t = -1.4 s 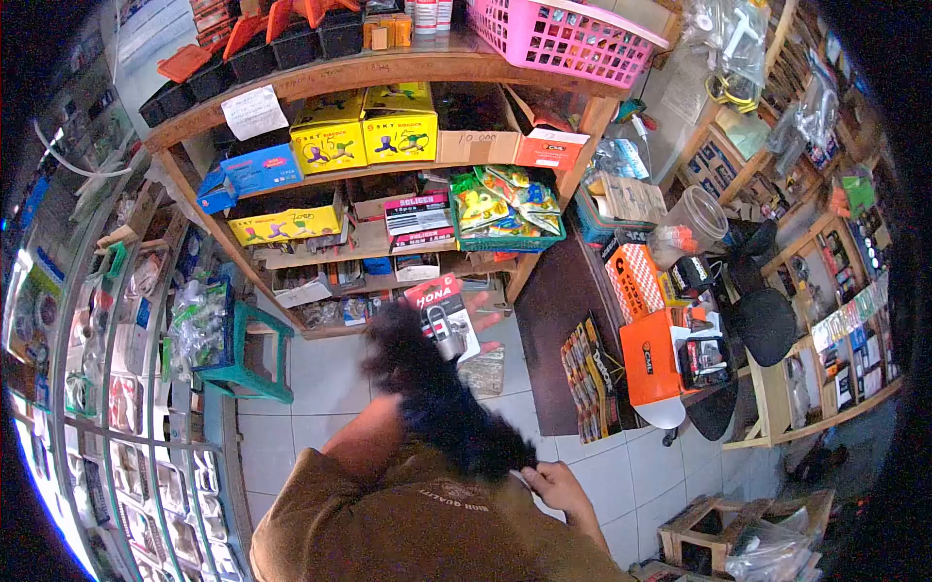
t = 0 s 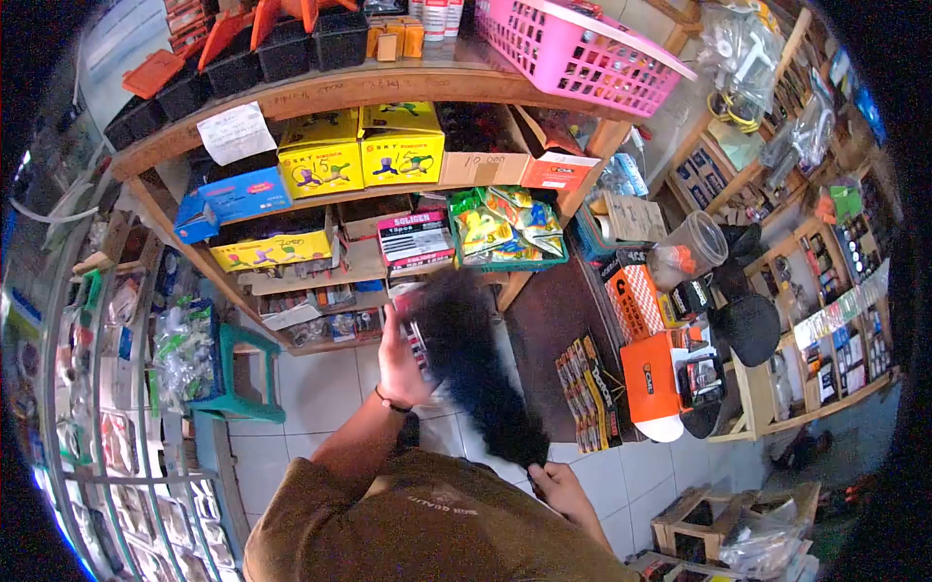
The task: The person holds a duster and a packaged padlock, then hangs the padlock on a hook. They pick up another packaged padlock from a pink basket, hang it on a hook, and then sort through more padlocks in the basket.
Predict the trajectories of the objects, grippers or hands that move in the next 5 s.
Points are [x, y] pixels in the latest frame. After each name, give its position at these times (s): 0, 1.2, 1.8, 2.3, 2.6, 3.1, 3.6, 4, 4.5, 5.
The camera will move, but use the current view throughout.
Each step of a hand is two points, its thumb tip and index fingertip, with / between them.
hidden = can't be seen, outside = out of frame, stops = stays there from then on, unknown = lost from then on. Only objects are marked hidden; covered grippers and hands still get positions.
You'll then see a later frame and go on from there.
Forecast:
dark feather duster with pink handle: [478, 375] [468, 331] [457, 343] [432, 349] [403, 374] [424, 351] [446, 328] [400, 359] [393, 370] [388, 377]
larger packaged HONA padlock: [424, 332] [374, 294] [367, 300] [365, 305] [375, 296] [377, 293] [378, 290] [373, 285] [366, 289] [358, 295]
left hand: [388, 305]/[441, 290] [333, 277]/[375, 258] [334, 279]/[382, 260] [338, 281]/[384, 264] [345, 276]/[387, 263] [345, 276]/[380, 262] [347, 270]/[385, 255] [337, 269]/[372, 254] [336, 276]/[368, 260] [331, 282]/[367, 262]
right hand: [528, 467]/[534, 489] [490, 433]/[504, 453] [486, 436]/[497, 461] [478, 430]/[494, 456] [469, 433]/[487, 456] [472, 432]/[488, 456] [470, 422]/[486, 448] [470, 417]/[483, 441] [468, 419]/[483, 440] [465, 427]/[481, 448]

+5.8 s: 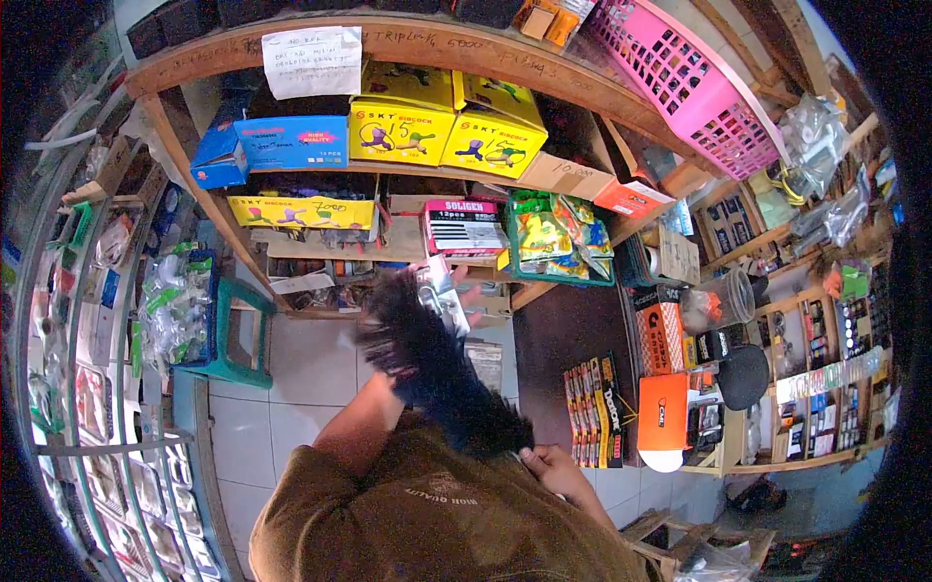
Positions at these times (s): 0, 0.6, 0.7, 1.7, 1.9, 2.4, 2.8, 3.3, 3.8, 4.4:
dark feather duster with pink handle: [441, 381] [480, 366] [484, 368] [552, 365] [545, 368] [522, 363] [525, 371] [529, 382] [532, 374] [510, 398]
larger packaged HONA padlock: [441, 300] [432, 306] [432, 309] [522, 347] [538, 355] [520, 331] [536, 328] [556, 324] [536, 344] [567, 352]
left hand: [403, 277]/[447, 261] [401, 287]/[430, 285] [400, 290]/[415, 286] [494, 317]/[535, 298] [507, 321]/[564, 304] [500, 303]/[551, 293] [500, 294]/[555, 285] [529, 297]/[585, 288] [512, 310]/[569, 298] [526, 327]/[590, 317]
right hand: [523, 447]/[530, 466] [525, 441]/[530, 469] [518, 452]/[525, 474] [565, 456]/[566, 473] [572, 455]/[571, 469] [560, 455]/[564, 470] [564, 452]/[565, 469] [564, 468]/[567, 483] [560, 467]/[558, 481] [562, 474]/[560, 492]

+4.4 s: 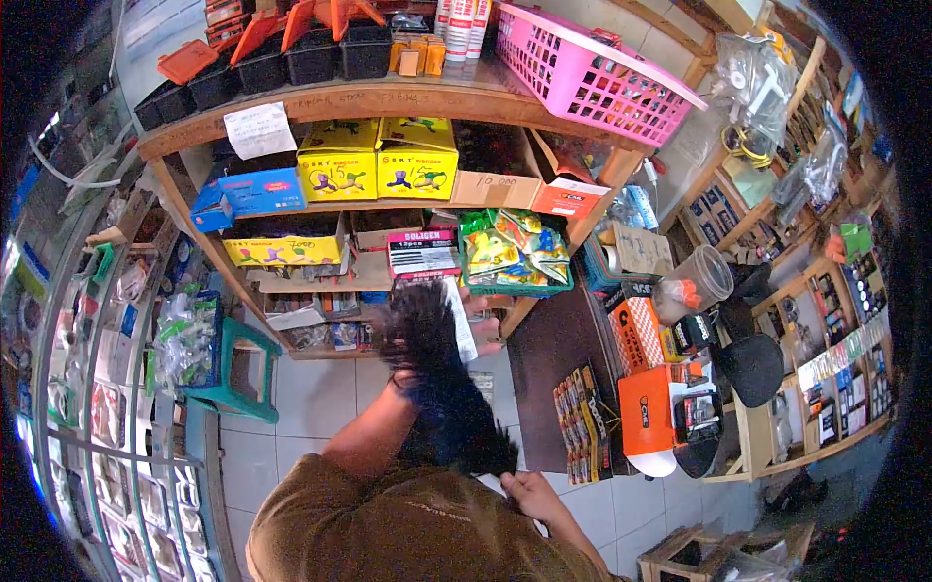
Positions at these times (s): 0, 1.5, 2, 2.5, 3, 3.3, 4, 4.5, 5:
dark feather duster with pink handle: [447, 393] [449, 393] [445, 394] [449, 387] [444, 384] [400, 357] [355, 147] [344, 151] [344, 151]
larger packaged HONA padlock: [450, 323] [453, 319] [456, 316] [461, 313] [437, 310] [400, 286] [259, 303] [301, 195] outside
left hand: [405, 301]/[469, 289] [402, 292]/[467, 279] [414, 282]/[472, 275] [417, 283]/[476, 273] [388, 288]/[443, 268] [354, 278]/[394, 253] [246, 284]/[263, 276] [301, 184]/[300, 172] outside
right hand: [506, 470]/[512, 492] [508, 472]/[514, 491] [512, 467]/[521, 488] [510, 469]/[518, 492] [517, 455]/[528, 476] [478, 437]/[497, 461] [349, 153]/[359, 160] [366, 168]/[367, 138] outside

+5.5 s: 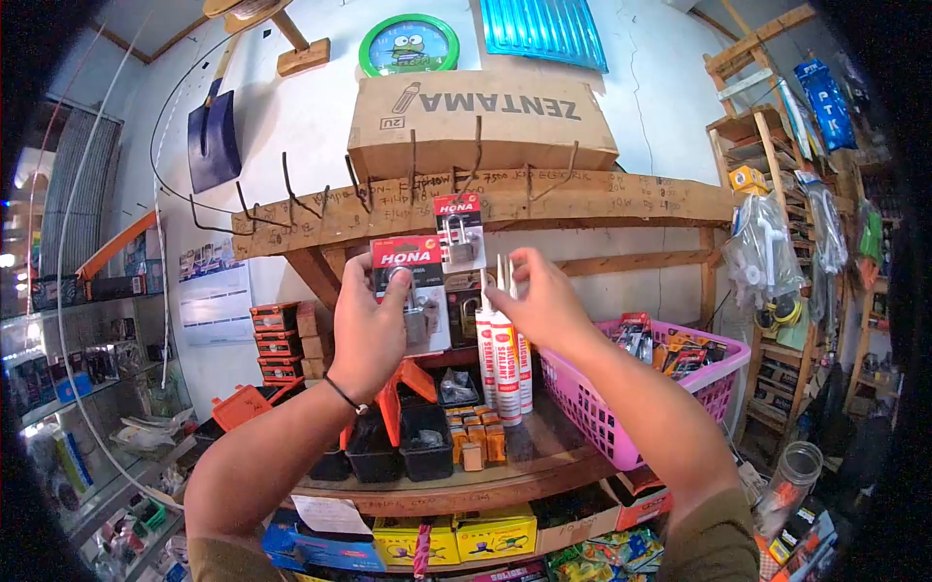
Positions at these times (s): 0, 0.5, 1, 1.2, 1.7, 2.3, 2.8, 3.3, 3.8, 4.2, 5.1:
larger packaged HONA padlock: [411, 297] [402, 282] [358, 270] [365, 270] [379, 264] [305, 280] [292, 291] [300, 285] [301, 282] [297, 290] [338, 284]
smaller packaged HONA padlock: [460, 233] [461, 232] [469, 224] [473, 212] [492, 138] [413, 175] [408, 183] [400, 212] [413, 232] stops
left hand: [406, 273]/[391, 262] [394, 255]/[378, 237] [351, 246]/[336, 223] [357, 245]/[343, 222] [369, 235]/[358, 222] [285, 252]/[282, 240] [272, 260]/[271, 251] [277, 255]/[278, 243] [281, 254]/[278, 243] [280, 261]/[276, 247] [322, 260]/[310, 249]
right hand: [490, 294]/[516, 255] [435, 248]/[489, 199] [443, 238]/[493, 193] [450, 230]/[506, 175] [460, 157]/[526, 103] [386, 187]/[446, 142] [374, 189]/[438, 146] [374, 230]/[428, 179] [392, 244]/[435, 197] [400, 247]/[440, 201] [391, 248]/[453, 216]

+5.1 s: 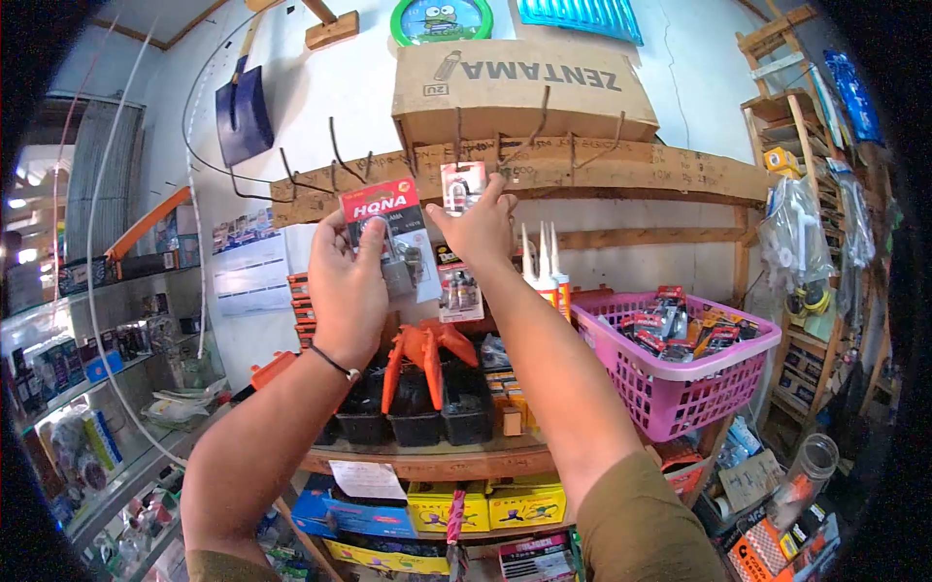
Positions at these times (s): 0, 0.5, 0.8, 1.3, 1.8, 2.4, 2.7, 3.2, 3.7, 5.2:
larger packaged HONA padlock: [392, 244] [329, 268] [333, 273] [333, 275] [357, 280] [346, 278] [341, 283] [346, 286] [350, 287] [397, 242]
smaller packaged HONA padlock: [465, 198] [454, 199] [453, 199] [457, 196] [431, 179] [428, 152] [438, 155] [437, 177] [438, 171] [453, 207]
left hand: [376, 221]/[361, 211] [313, 244]/[306, 233] [319, 247]/[313, 237] [318, 249]/[314, 240] [340, 255]/[339, 244] [330, 254]/[330, 243] [327, 257]/[329, 248] [329, 263]/[330, 249] [332, 263]/[334, 250] [385, 216]/[371, 199]
right hand: [439, 211]/[500, 182] [440, 213]/[487, 175] [439, 213]/[485, 175] [440, 207]/[495, 170] [429, 190]/[494, 145] [423, 149]/[493, 112] [442, 158]/[505, 119] [440, 183]/[501, 136] [445, 173]/[503, 139] [447, 229]/[498, 182]

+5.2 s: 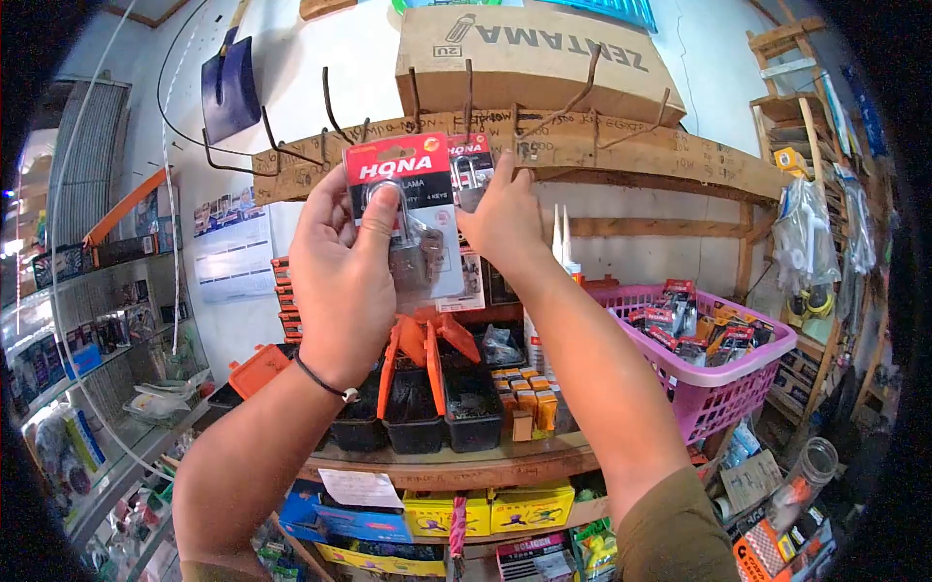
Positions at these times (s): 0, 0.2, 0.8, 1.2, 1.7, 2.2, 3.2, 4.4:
larger packaged HONA padlock: [406, 220] [420, 188] [474, 112] [480, 145] [467, 175] [468, 174] [471, 184] [471, 184]
left hand: [392, 186]/[372, 164] [407, 156]/[356, 136] [472, 82]/[427, 72] [471, 119]/[432, 117] [464, 167]/[438, 141] [460, 172]/[438, 154] [529, 469]/[520, 444] outside
right hand: [456, 209]/[517, 158] [492, 164]/[504, 158] [512, 86]/[507, 96] [512, 118]/[509, 126] [491, 153]/[498, 159] [490, 163]/[505, 168] [624, 412]/[617, 380] [735, 513]/[739, 498]

